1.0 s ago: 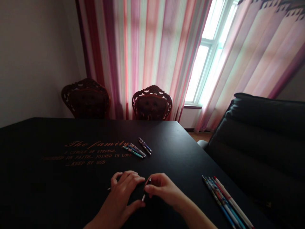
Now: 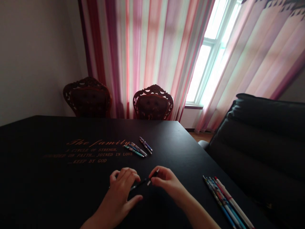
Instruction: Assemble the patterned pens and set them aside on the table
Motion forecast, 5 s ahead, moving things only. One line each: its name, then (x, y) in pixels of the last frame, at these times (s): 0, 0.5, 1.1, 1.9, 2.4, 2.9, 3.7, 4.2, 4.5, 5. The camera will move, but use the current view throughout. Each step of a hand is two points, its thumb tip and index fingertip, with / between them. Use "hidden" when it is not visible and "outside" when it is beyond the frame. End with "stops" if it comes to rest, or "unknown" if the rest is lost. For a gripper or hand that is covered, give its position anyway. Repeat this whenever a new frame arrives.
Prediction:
left hand: (137, 196)/(139, 185) (129, 182)/(131, 184) (133, 185)/(134, 185) (129, 182)/(131, 183) (135, 187)/(137, 187) (135, 186)/(137, 185) (135, 184)/(135, 183) (135, 184)/(134, 183) (136, 185)/(135, 184) (135, 186)/(135, 186)
right hand: (150, 180)/(151, 179) (159, 177)/(157, 173) (152, 185)/(150, 181) (156, 178)/(153, 175) (150, 184)/(149, 179) (149, 176)/(150, 188) (151, 180)/(151, 178) (150, 177)/(153, 183) (151, 177)/(153, 184) (151, 174)/(154, 191)

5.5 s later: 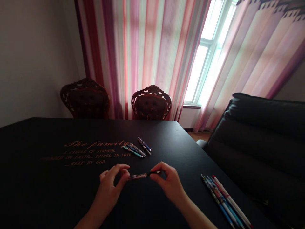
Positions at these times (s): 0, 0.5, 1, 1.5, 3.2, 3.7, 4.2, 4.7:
patterned pen with black grip: (141, 176) (144, 171) (154, 173) (212, 193) hidden hidden (209, 193) (209, 193)
patterned pen with gray grip: (143, 148) (143, 148) (143, 148) (143, 148) hidden hidden (142, 184) (151, 181)
left hand: (129, 174)/(130, 172) (125, 169)/(128, 169) (124, 166)/(130, 168) (128, 169)/(132, 171) unknown
right hand: (150, 176)/(151, 173) (153, 172)/(155, 170) (164, 176)/(163, 174) (220, 209)/(220, 211) unknown

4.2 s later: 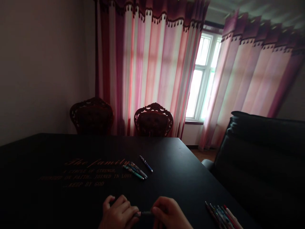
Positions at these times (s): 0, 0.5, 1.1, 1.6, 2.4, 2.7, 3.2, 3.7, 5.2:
patterned pen with gray grip: (143, 213) (154, 209) (145, 215) (144, 213) (150, 210) (144, 215) (144, 209) (146, 213) (145, 212)
right hand: (150, 209)/(151, 210) (161, 199)/(161, 199) (155, 212)/(152, 209) (162, 207)/(159, 204) (162, 210)/(158, 207) (165, 224)/(161, 212) (159, 212)/(159, 209) (154, 215)/(153, 207) (155, 208)/(156, 206)

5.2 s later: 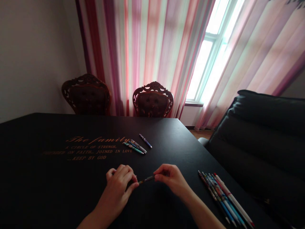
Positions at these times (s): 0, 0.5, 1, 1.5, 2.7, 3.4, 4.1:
patterned pen with gray grip: (145, 180) (141, 173) (142, 178) (143, 179) (143, 178) (147, 170) (153, 168)
left hand: (135, 182)/(136, 183) (128, 177)/(130, 176) (134, 182)/(136, 182) (138, 184)/(138, 183) (139, 181)/(138, 181) (130, 168)/(134, 167) (127, 161)/(133, 163)
right hand: (154, 177)/(155, 175) (161, 167)/(162, 167) (155, 175)/(156, 173) (154, 171)/(156, 180) (153, 173)/(152, 178) (158, 172)/(158, 169) (168, 174)/(166, 172)

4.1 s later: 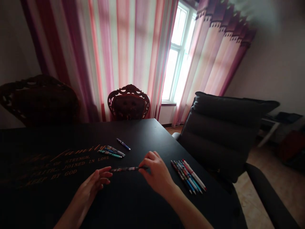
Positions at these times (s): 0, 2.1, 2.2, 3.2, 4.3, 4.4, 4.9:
patterned pen with blue grip: (123, 144) (119, 180) (118, 180) (116, 181) (125, 178) (124, 177) (125, 174)
left hand: (101, 169)/(109, 169) (117, 184)/(112, 183) (117, 185)/(112, 184) (110, 187)/(111, 186) (101, 186)/(109, 188) (102, 186)/(108, 188) (109, 187)/(108, 187)

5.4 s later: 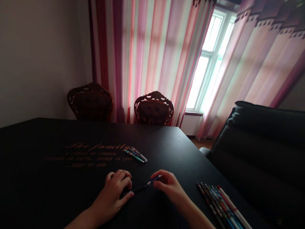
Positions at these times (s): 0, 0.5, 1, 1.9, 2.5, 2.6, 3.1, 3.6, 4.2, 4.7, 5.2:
patterned pen with blue grip: (147, 184) (143, 199) (142, 204) (142, 207) (142, 189) (139, 189) (143, 189) (144, 192) (142, 191) (142, 195) (140, 198)
left hand: (131, 193)/(131, 189) (142, 213)/(144, 192) (134, 214)/(142, 198) (132, 218)/(141, 204) (135, 210)/(141, 189) (137, 202)/(139, 188) (133, 196)/(136, 190) (132, 200)/(133, 197) (135, 193)/(134, 192) (136, 199)/(134, 199) (135, 202)/(134, 201)
right hand: (151, 183)/(151, 181) (140, 198)/(145, 202) (137, 205)/(144, 211) (142, 189)/(143, 199) (148, 181)/(146, 184) (146, 184)/(145, 185) (163, 179)/(161, 177) (159, 195)/(158, 191) (153, 191)/(153, 190) (148, 196)/(153, 196) (145, 201)/(149, 202)

